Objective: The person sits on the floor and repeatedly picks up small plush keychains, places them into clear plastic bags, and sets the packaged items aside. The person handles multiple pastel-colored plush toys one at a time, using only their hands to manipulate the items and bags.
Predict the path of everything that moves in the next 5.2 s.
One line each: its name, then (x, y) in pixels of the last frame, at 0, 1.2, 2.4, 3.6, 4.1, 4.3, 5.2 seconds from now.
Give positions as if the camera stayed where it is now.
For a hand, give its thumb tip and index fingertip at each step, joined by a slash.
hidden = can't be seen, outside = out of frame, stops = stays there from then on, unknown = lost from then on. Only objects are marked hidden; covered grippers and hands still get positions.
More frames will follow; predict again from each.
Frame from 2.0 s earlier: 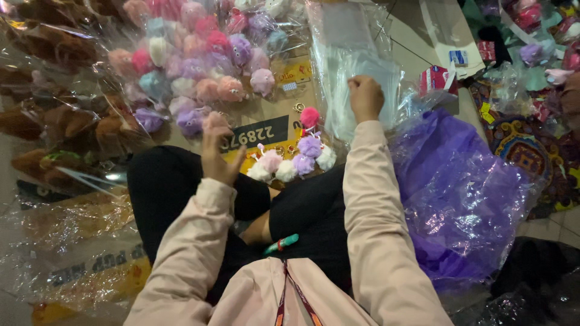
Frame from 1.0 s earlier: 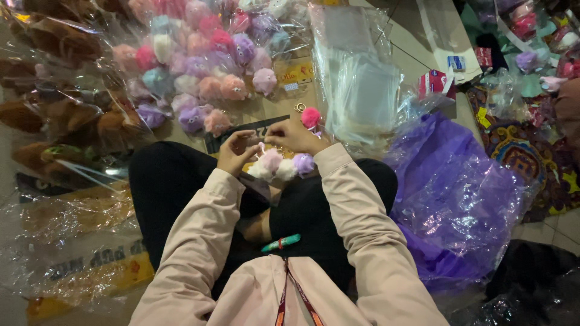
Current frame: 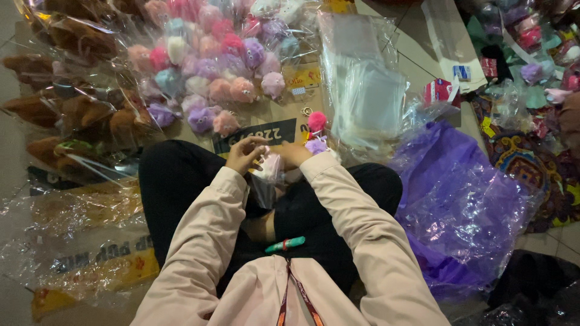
light pink plush keychain: (273, 164) (325, 80) (260, 128) (310, 89) (311, 96) (283, 127) (276, 132)
small clear plastic bag: (266, 179) (280, 181) (263, 184) stops
left hand: (264, 148)/(265, 140) (265, 149)/(259, 149) (253, 138)/(255, 145) (263, 140)/(264, 128) (264, 141)/(266, 129) (264, 144)/(263, 131) (259, 141)/(262, 141)
right hand: (280, 165)/(268, 153) (317, 90)/(328, 74) (269, 137)/(268, 127) (324, 84)/(308, 78) (315, 92)/(315, 83) (276, 131)/(272, 113) (267, 129)/(263, 126)

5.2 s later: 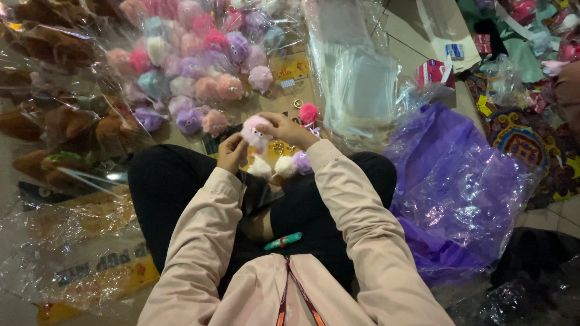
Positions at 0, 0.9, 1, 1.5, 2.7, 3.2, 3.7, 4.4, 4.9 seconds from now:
light pink plush keychain: (256, 131) (262, 123) (261, 124) (270, 118) (276, 126) (276, 129) (271, 136) (268, 140) (267, 144)
small clear plastic bag: (257, 181) (260, 181) (259, 181) (255, 166) (262, 161) (268, 159) stops
left hand: (246, 138)/(250, 138) (254, 139)/(253, 137) (255, 139)/(253, 136) (254, 144)/(238, 126) (272, 154)/(269, 152) (275, 159)/(273, 158) (273, 154)/(269, 153) (272, 153)/(264, 147) (267, 150)/(262, 145)
right hand: (250, 127)/(247, 124) (256, 134)/(255, 109) (256, 135)/(254, 110) (267, 128)/(265, 114) (275, 135)/(267, 114) (272, 143)/(265, 120) (270, 152)/(263, 128) (266, 153)/(267, 139) (268, 163)/(257, 139)

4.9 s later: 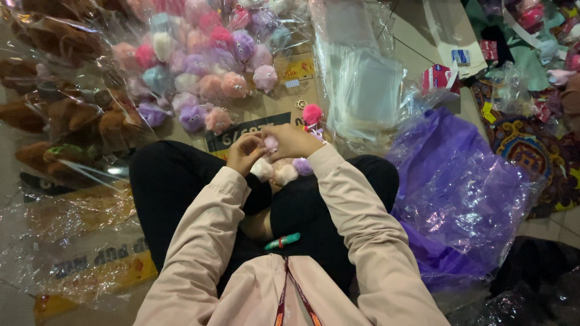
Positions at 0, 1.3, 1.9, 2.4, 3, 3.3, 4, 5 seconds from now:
light pink plush keychain: (270, 144) (280, 102) (262, 126) (264, 130) (272, 133) (268, 124) (267, 115) (264, 118)
small clear plastic bag: (275, 158) (267, 127) (259, 132) (257, 130) (264, 132) (264, 127) (260, 118) (262, 122)
left hand: (271, 149)/(265, 145) (245, 129)/(251, 124) (262, 141)/(259, 132) (264, 142)/(262, 138) (242, 127)/(247, 125) (238, 126)/(248, 123) (262, 141)/(252, 125) (254, 135)/(248, 125)
right hand: (271, 163)/(261, 138) (275, 108)/(280, 94) (265, 131)/(273, 119) (267, 141)/(263, 117) (271, 142)/(268, 128) (268, 131)/(270, 110) (267, 127)/(272, 105) (266, 132)/(268, 107)

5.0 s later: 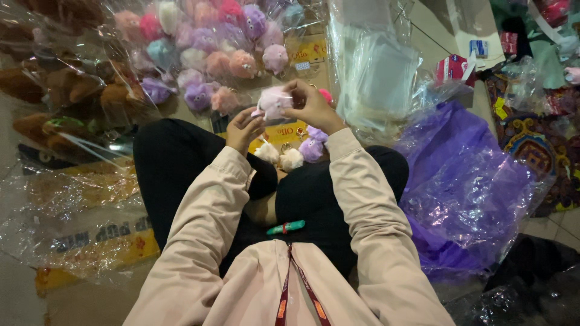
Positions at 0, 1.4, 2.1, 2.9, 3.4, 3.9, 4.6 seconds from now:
light pink plush keychain: (275, 101) (268, 106) (263, 111) (257, 108) (256, 115) (258, 108) (258, 102)
right hand: (278, 117)/(280, 90) (276, 122)/(274, 93) (273, 129)/(271, 111) (272, 121)/(269, 102) (274, 132)/(264, 111) (278, 117)/(266, 100) (279, 117)/(267, 82)

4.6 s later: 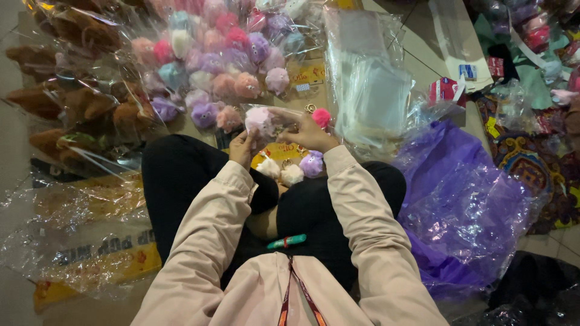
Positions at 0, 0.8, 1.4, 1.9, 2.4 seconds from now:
right hand: (279, 133)/(268, 101) (278, 133)/(270, 102) (277, 139)/(268, 105) (276, 141)/(268, 117) (278, 141)/(272, 121)

